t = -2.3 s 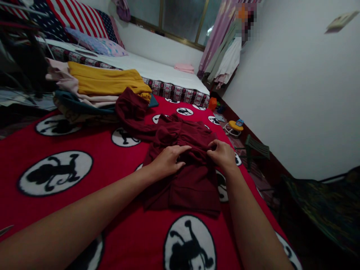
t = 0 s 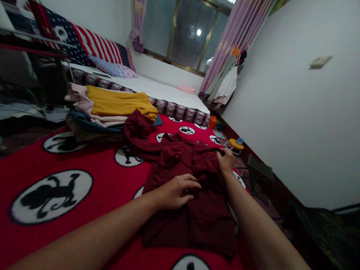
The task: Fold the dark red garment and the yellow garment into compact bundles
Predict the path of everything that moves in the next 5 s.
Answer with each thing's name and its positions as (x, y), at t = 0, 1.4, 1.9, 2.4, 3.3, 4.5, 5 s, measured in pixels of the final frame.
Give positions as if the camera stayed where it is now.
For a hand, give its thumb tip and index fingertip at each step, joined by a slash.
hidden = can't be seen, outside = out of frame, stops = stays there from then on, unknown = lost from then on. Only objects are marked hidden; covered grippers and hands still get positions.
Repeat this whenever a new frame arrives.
left hand: (192, 198)/(204, 190) (185, 179)/(197, 177) (183, 169)/(186, 173) (178, 148)/(177, 144) (148, 118)/(142, 113) (202, 171)/(208, 161) (213, 209)/(223, 194)

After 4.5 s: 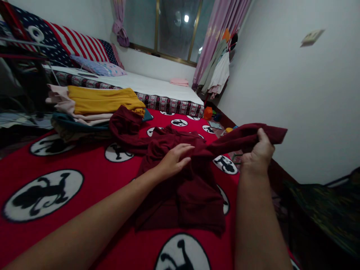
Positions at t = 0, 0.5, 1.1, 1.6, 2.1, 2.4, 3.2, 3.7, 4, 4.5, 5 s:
left hand: (190, 158)/(196, 148) (202, 192)/(211, 178) (181, 152)/(182, 154) (182, 156)/(186, 150) (187, 167)/(196, 160) (184, 165)/(190, 165) (162, 142)/(171, 145) (159, 144)/(163, 139) (164, 145)/(172, 140) (159, 138)/(169, 127) (182, 158)/(182, 150)
right hand: (261, 129)/(262, 129) (255, 134)/(263, 138) (238, 124)/(233, 126) (214, 148)/(215, 145) (214, 149)/(215, 149) (212, 144)/(215, 138) (208, 163)/(206, 161) (202, 152)/(203, 145) (201, 153)/(200, 150) (179, 148)/(182, 138) (199, 146)/(203, 144)

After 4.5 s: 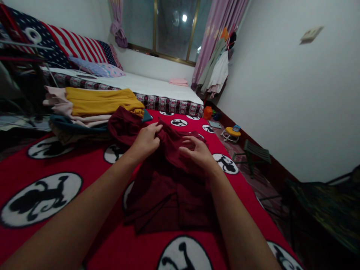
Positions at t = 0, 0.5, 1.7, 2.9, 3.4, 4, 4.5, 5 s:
left hand: (158, 139)/(168, 127) (182, 158)/(182, 150) (192, 226)/(186, 222) (177, 151)/(178, 151) (158, 205)/(162, 191) (163, 242)/(172, 239) (155, 155)/(161, 144) (167, 160)/(165, 149)
right hand: (179, 149)/(181, 138) (199, 146)/(203, 144) (186, 156)/(185, 152) (199, 139)/(198, 137) (206, 140)/(210, 132) (197, 145)/(192, 145) (198, 146)/(198, 143) unknown

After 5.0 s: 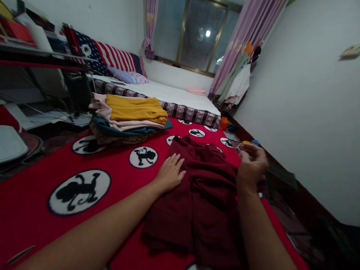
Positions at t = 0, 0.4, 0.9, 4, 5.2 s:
left hand: (185, 171)/(184, 159) (186, 171)/(185, 158) (186, 170)/(182, 157) (185, 161)/(185, 165) (171, 169)/(181, 169)

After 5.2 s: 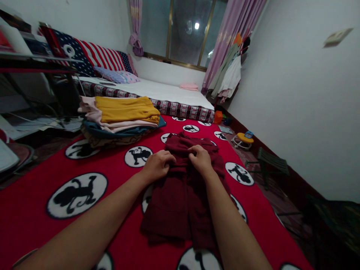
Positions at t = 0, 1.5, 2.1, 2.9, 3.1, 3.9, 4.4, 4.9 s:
dark red zip-up garment: (187, 181) (188, 179) (189, 180) (189, 188) (191, 198) (197, 162) (192, 159) (192, 164)
left hand: (166, 165)/(176, 165) (181, 166)/(183, 156) (178, 170)/(181, 157) (147, 217)/(159, 221) (146, 216)/(156, 216) (171, 149)/(175, 138) (196, 169)/(199, 159) (185, 144)/(175, 135)
right hand: (190, 156)/(185, 150) (191, 154)/(197, 147) (207, 172)/(205, 162) (222, 217)/(212, 207) (230, 214)/(220, 209) (230, 163)/(227, 162) (191, 163)/(192, 153) (211, 152)/(219, 150)

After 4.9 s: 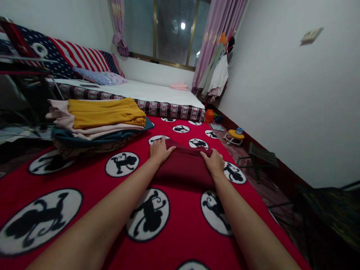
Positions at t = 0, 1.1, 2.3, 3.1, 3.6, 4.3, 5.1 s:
dark red zip-up garment: (183, 166) (186, 153) (186, 153) (186, 153) (183, 158) (169, 171) (180, 158)
left hand: (175, 146)/(164, 136) (160, 166)/(167, 160) (164, 164)/(163, 164) (169, 172)/(168, 161) (161, 161)/(165, 155) (165, 170)/(159, 150) (188, 198)/(193, 175)
right hand: (202, 151)/(210, 149) (218, 168)/(214, 162) (205, 165)/(210, 176) (202, 168)/(207, 160) (186, 174)/(190, 169) (179, 149)/(189, 143) (207, 156)/(210, 151)

